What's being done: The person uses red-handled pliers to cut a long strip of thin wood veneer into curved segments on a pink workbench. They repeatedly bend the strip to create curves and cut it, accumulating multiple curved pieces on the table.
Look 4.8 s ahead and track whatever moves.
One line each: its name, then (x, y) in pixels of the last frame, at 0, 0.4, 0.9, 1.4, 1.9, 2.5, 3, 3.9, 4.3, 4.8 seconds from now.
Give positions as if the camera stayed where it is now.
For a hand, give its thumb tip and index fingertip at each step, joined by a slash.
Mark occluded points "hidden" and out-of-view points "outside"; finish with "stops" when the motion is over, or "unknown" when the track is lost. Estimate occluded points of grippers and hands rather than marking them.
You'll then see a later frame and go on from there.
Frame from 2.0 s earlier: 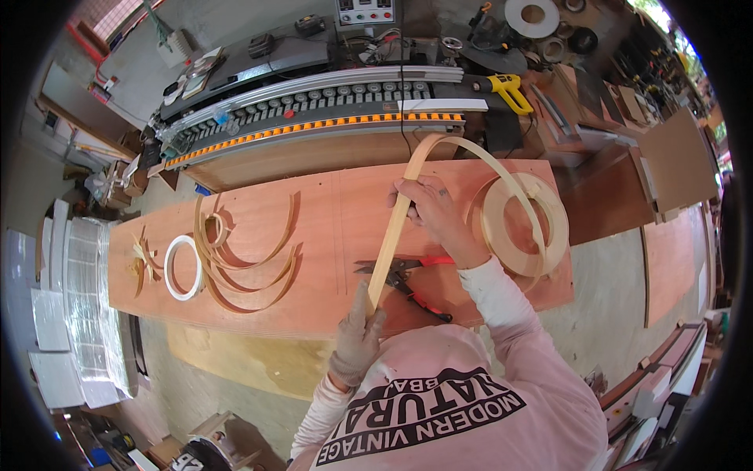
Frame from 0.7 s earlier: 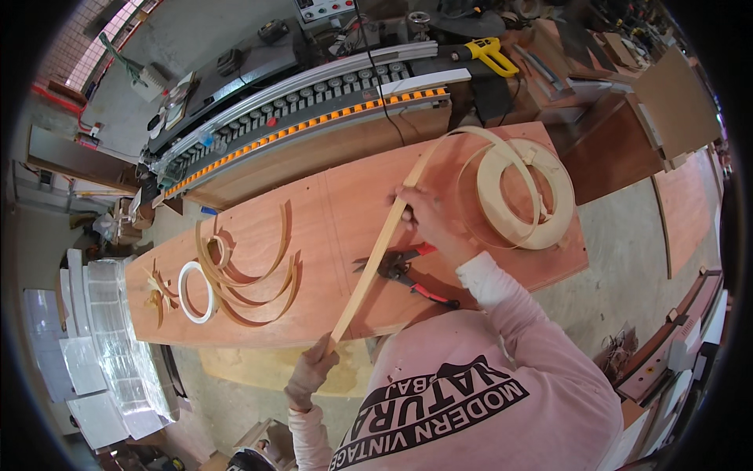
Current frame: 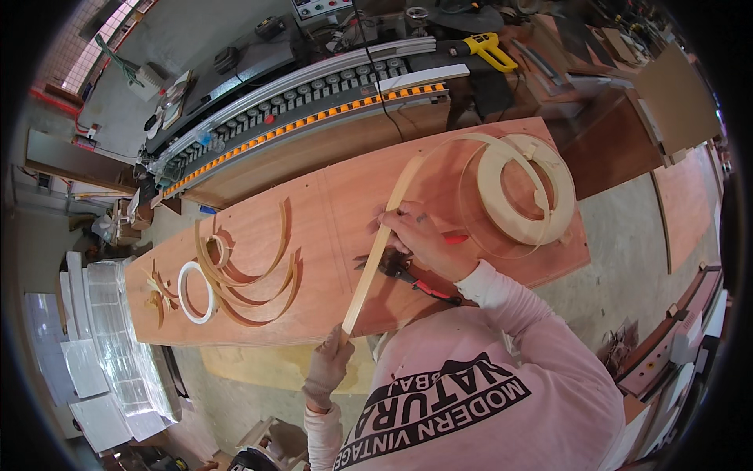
red-handled pliers: (401, 266) (401, 266) (401, 266) (401, 266) (401, 266) (401, 266) (401, 266) (441, 295) (447, 302) (443, 307)
long coiled veneer strip: (524, 188) (524, 187) (525, 187) (525, 185) (522, 192) (521, 191) (519, 192) (498, 202) stops
curved veneer segment: (372, 261) (376, 259) (370, 272) (371, 274) (384, 265) (381, 279) hidden hidden hidden hidden
left hand: (348, 346)/(345, 325) (351, 352)/(349, 334) (343, 365)/(343, 339) (334, 363)/(326, 336) (374, 279)/(360, 261) (372, 296)/(379, 301) (392, 279)/(399, 292) (356, 271)/(369, 274) (367, 278)/(376, 288) (377, 284)/(384, 298)
right hand: (384, 215)/(377, 219) (395, 196)/(386, 203) (397, 202)/(389, 208) (403, 207)/(389, 214) (382, 255)/(369, 262) (388, 254)/(382, 262) (387, 268)/(383, 271) (470, 312)/(456, 305) (481, 326)/(462, 317) (472, 328)/(455, 321)

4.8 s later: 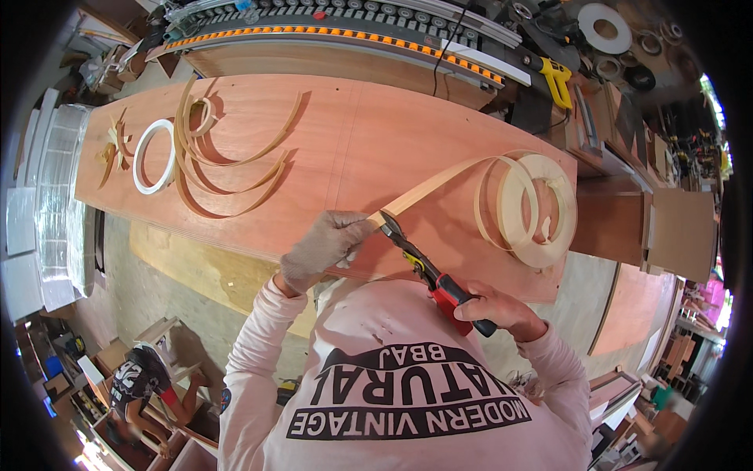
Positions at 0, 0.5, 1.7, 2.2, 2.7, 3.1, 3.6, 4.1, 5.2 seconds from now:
red-handled pliers: (437, 280) (435, 285) (424, 285) (410, 228) (424, 248) stops
curved veneer segment: hidden hidden hidden (300, 272) (289, 211) (271, 189) (195, 314) (225, 302) (268, 247)
curved veneer segment: hidden hidden hidden (315, 207) (272, 211) (286, 186) (147, 131) (233, 193) (233, 193)
left hand: (374, 225)/(372, 242) (373, 230)/(377, 239) (361, 235)/(366, 245) (326, 211)/(336, 211) (277, 110)/(297, 90) (286, 200)/(285, 167) (164, 289)/(170, 269) (207, 253)/(211, 226) (268, 159)/(295, 147)
right hand: (457, 314)/(435, 299) (455, 321)/(435, 305) (450, 321)/(419, 288) (431, 275)/(433, 228) (313, 269)/(313, 264) (306, 232)/(325, 233) (183, 141)/(197, 130) (337, 164)/(338, 152) (530, 177)/(538, 168)

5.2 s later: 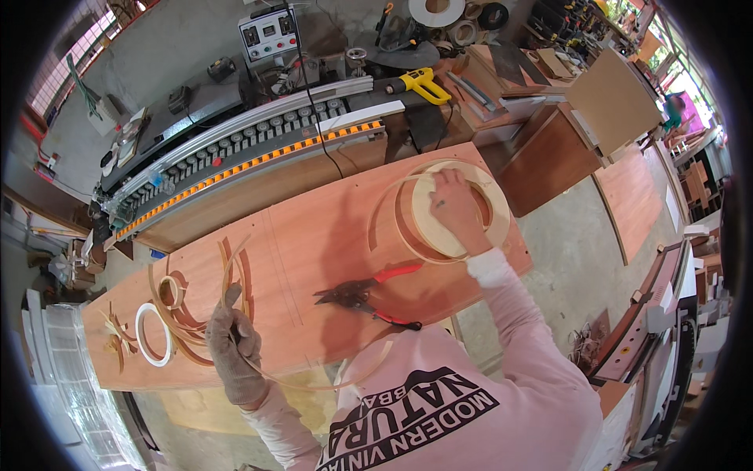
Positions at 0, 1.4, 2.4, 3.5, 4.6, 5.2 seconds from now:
long coiled veneer strip: (456, 210) (429, 228) (429, 238) (368, 301) (377, 279) (382, 276)
curved veneer segment: (253, 365) (304, 343) (334, 346) (237, 297) (231, 269) (235, 264)
left hand: (220, 308)/(235, 291) (259, 303)/(277, 294) (273, 275)/(271, 266) (251, 312)/(263, 312) (260, 290)/(267, 291) (261, 284)/(269, 286)
right hand: (433, 190)/(436, 178) (317, 332)/(294, 330) (304, 258)/(281, 239) (319, 327)/(302, 312) (325, 341)/(314, 331) (326, 330)/(310, 329)

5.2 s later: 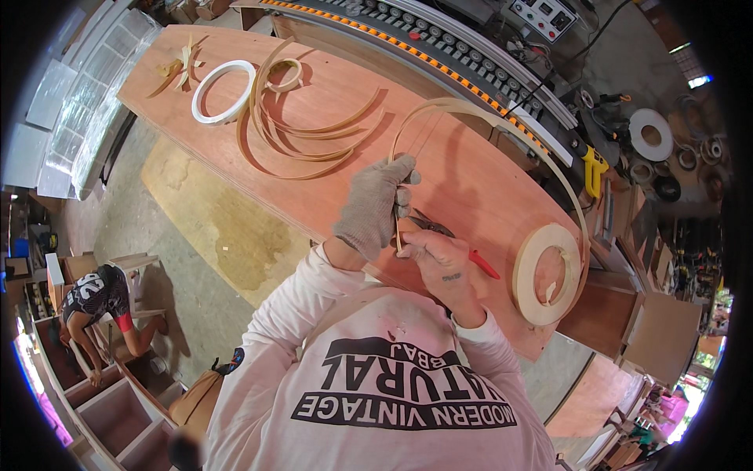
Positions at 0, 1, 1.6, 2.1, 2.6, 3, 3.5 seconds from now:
curved veneer segment: (407, 120) (405, 117) (406, 113) (410, 127) (419, 149) (437, 172) (434, 192)
left hand: (407, 158)/(410, 167) (412, 152)/(412, 165) (412, 154)/(412, 166) (417, 163)/(417, 169) (409, 203)/(406, 193) (400, 238)/(392, 233) (351, 266)/(356, 254)
right hand: (410, 248)/(403, 235) (412, 243)/(409, 235) (406, 244)/(404, 237) (404, 251)/(399, 246) (396, 185)/(395, 185) (437, 161)/(418, 168) (476, 161)/(459, 162)

